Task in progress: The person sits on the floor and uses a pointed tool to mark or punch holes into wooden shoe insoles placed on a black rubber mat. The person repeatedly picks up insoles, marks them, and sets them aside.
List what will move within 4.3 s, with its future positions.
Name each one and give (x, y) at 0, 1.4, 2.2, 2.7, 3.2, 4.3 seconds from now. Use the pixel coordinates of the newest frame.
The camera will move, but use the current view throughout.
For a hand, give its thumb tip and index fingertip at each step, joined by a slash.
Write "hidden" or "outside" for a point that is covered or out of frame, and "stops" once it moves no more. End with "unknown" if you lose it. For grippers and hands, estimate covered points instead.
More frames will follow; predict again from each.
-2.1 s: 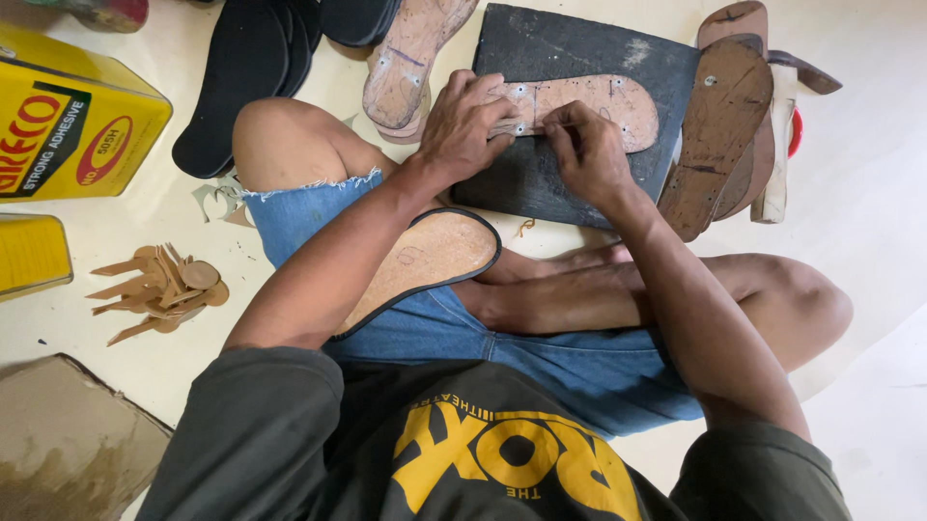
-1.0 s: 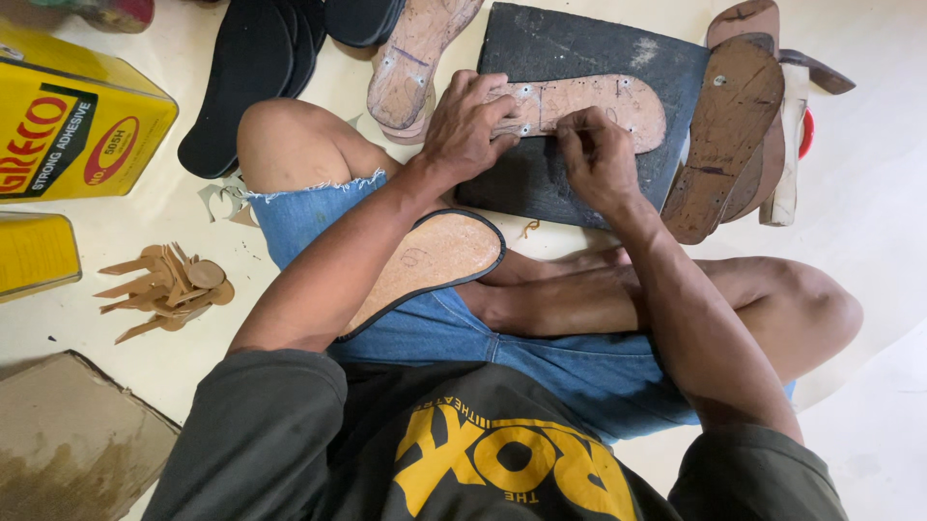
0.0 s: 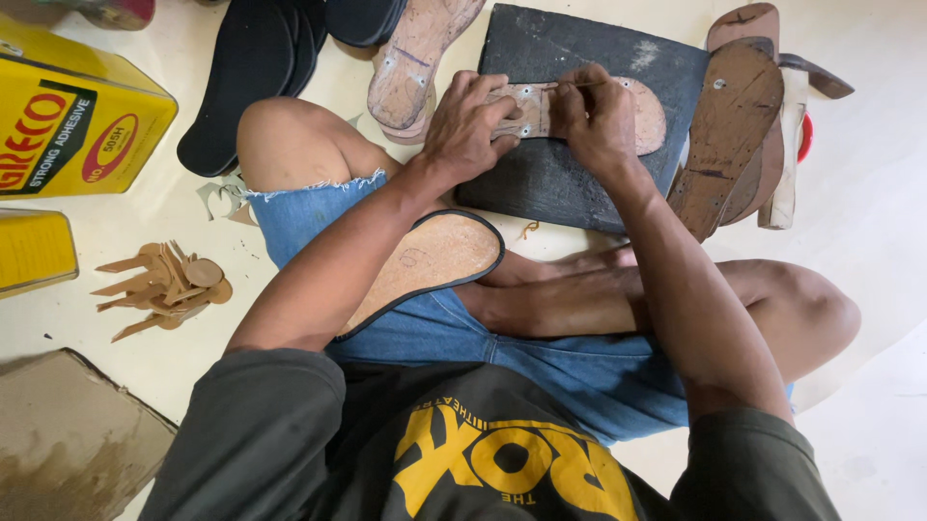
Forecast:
wooden insole template: (559, 110) (571, 108) stops
thin pointed marking tool: (568, 85) (592, 120) (566, 127) (567, 121) (616, 124) (605, 85)
right hand: (566, 84)/(563, 88) (599, 107)/(595, 114) (562, 123)/(558, 127) (562, 114)/(564, 121) (618, 117)/(611, 125) (612, 86)/(607, 85)

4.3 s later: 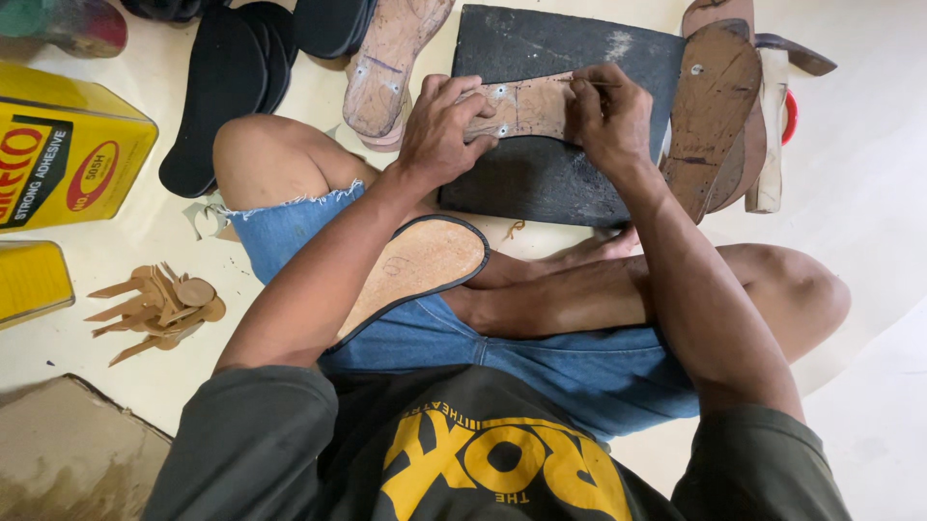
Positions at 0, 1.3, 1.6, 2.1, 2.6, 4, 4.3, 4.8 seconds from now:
wooden insole template: (547, 106) outside outside outside outside (560, 107) stops
thin pointed marking tool: (577, 81) (799, 72) (801, 77) (819, 62) (873, 60) (682, 64) hidden hidden
black insole: hidden (551, 88) outside outside outside stops
black insole with tan underside: (404, 274) (404, 274) (404, 274) (404, 274) (365, 263) hidden hidden hidden
left hand: (494, 143)/(490, 114) (460, 111)/(462, 91) (443, 105)/(429, 59) (345, 81)/(273, 28) (313, 380)/(315, 310) (484, 136)/(490, 92) (489, 139)/(492, 96) (484, 143)/(489, 105)
right hand: (583, 81)/(578, 80) (748, 66)/(772, 87) (746, 75)/(768, 87) (760, 64)/(790, 80) (809, 7)/(806, 60) (635, 87)/(656, 60) (632, 116)/(656, 72) (614, 148)/(632, 102)

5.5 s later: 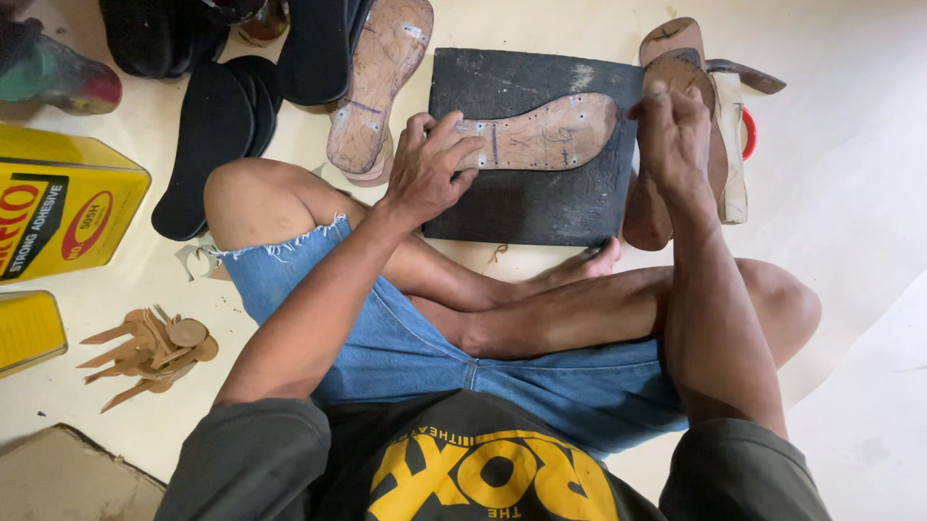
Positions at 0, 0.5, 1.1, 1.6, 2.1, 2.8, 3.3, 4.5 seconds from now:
thin pointed marking tool: hidden (613, 114) (604, 112) (521, 119) (513, 120) (532, 122) (546, 124) hidden
right hand: (630, 100)/(625, 123) (609, 104)/(610, 120) (601, 96)/(600, 117) (513, 115)/(512, 124) (514, 119)/(513, 127) (515, 145)/(516, 156) (543, 120)/(539, 127) (540, 114)/(540, 124)

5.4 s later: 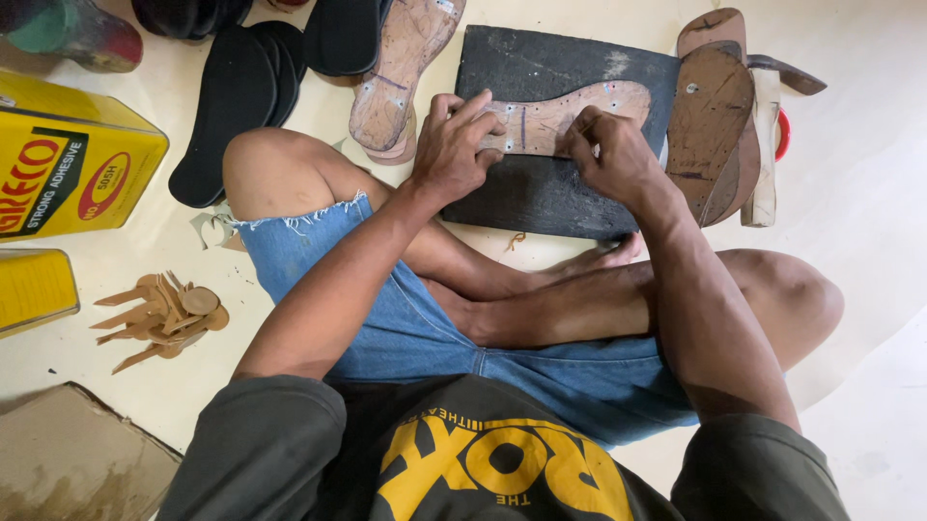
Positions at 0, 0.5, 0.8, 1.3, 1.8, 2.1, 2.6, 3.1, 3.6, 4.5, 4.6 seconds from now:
wooden insole template: (550, 124) (554, 124) (553, 123) (552, 123) (565, 66) (688, 43) (767, 20) (768, 13) (710, 125) (623, 189) (608, 203)
thin pointed marking tool: (582, 130) (611, 112) (607, 110) (590, 122) (710, 53) (822, 55) (874, 75) (884, 73) (870, 57) (729, 100) (717, 106)
black insole with tan underside: hidden hidden hidden hidden (570, 123) (570, 123) (529, 33) outside outside stops
stack of wooden insole templates: (403, 69) (403, 69) (403, 69) (403, 69) (403, 69) (403, 69) (403, 69) (403, 69) (415, 42) (154, 354) (207, 354)
left hand: (496, 155)/(497, 132) (496, 154)/(499, 132) (495, 154)/(498, 132) (496, 153)/(500, 132) (500, 131)/(481, 107) (520, 166)/(495, 70) (487, 126)/(447, 73) (377, 37)/outside (418, 130)/(371, 25) (265, 375)/(219, 299) (276, 397)/(238, 349)
right hand: (573, 132)/(561, 148) (615, 93)/(611, 119) (595, 111)/(596, 127) (577, 119)/(576, 138) (687, 71)/(680, 66) (744, 48)/(755, 55) (828, 53)/(818, 76) (853, 45)/(847, 53) (811, 40)/(816, 99) (671, 137)/(644, 153) (654, 132)/(640, 163)

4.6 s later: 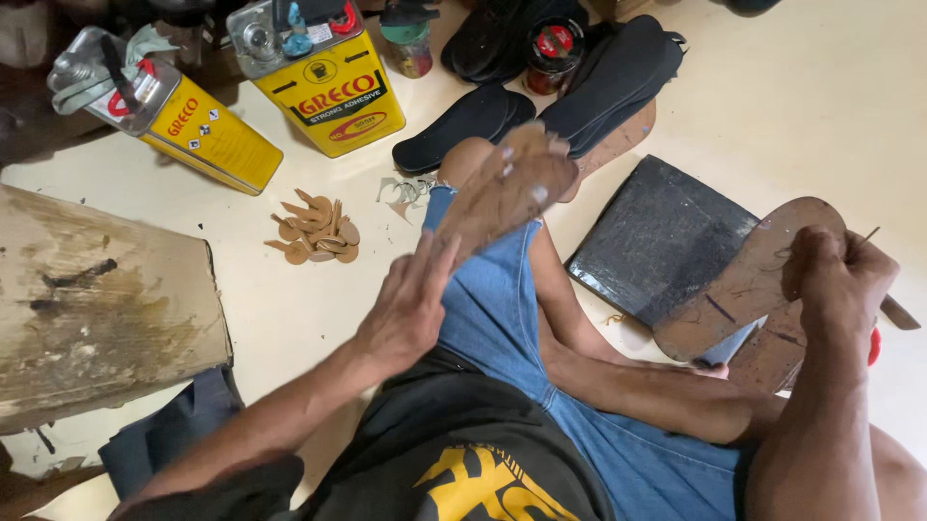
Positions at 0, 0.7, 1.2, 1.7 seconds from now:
wooden insole template: (750, 282) (680, 291) (669, 266) (658, 259)
thin pointed marking tool: (869, 236) (724, 252) (731, 244) (709, 238)
stack of wooden insole templates: (495, 200) (468, 259) (459, 267) (465, 252)
left hand: (431, 296)/(452, 237) (460, 330)/(448, 281) (410, 208)/(409, 198) (472, 205)/(465, 182)
right hand: (811, 241)/(790, 260) (694, 272)/(710, 256) (684, 246)/(692, 270) (677, 251)/(684, 265)

